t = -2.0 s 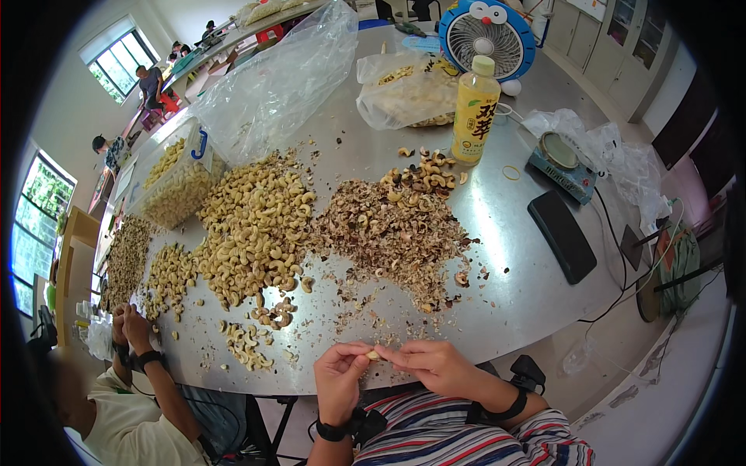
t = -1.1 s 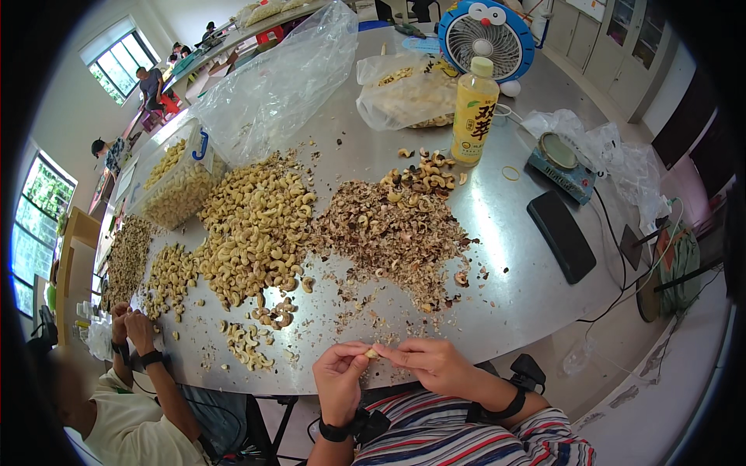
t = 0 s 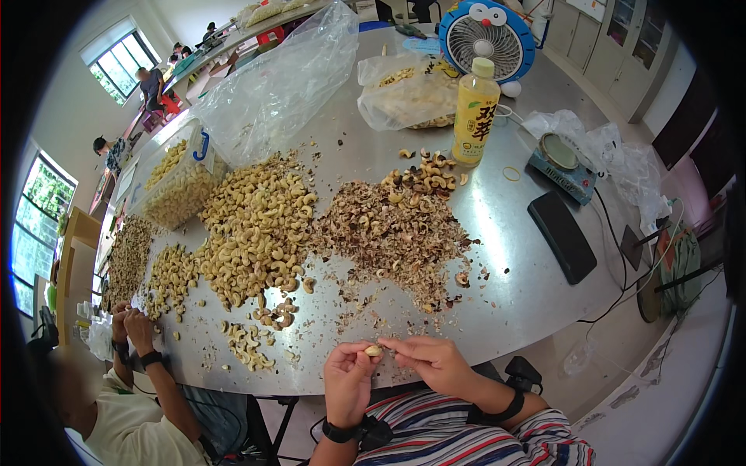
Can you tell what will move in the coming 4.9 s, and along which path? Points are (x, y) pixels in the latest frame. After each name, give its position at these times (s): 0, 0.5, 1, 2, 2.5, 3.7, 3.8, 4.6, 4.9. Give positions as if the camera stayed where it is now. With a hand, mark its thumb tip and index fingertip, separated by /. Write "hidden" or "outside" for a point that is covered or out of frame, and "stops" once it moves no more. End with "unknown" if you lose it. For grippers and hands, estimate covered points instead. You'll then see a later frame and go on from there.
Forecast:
left hand: (362, 353)/(363, 347) (363, 353)/(363, 348) (371, 361)/(360, 354) stops

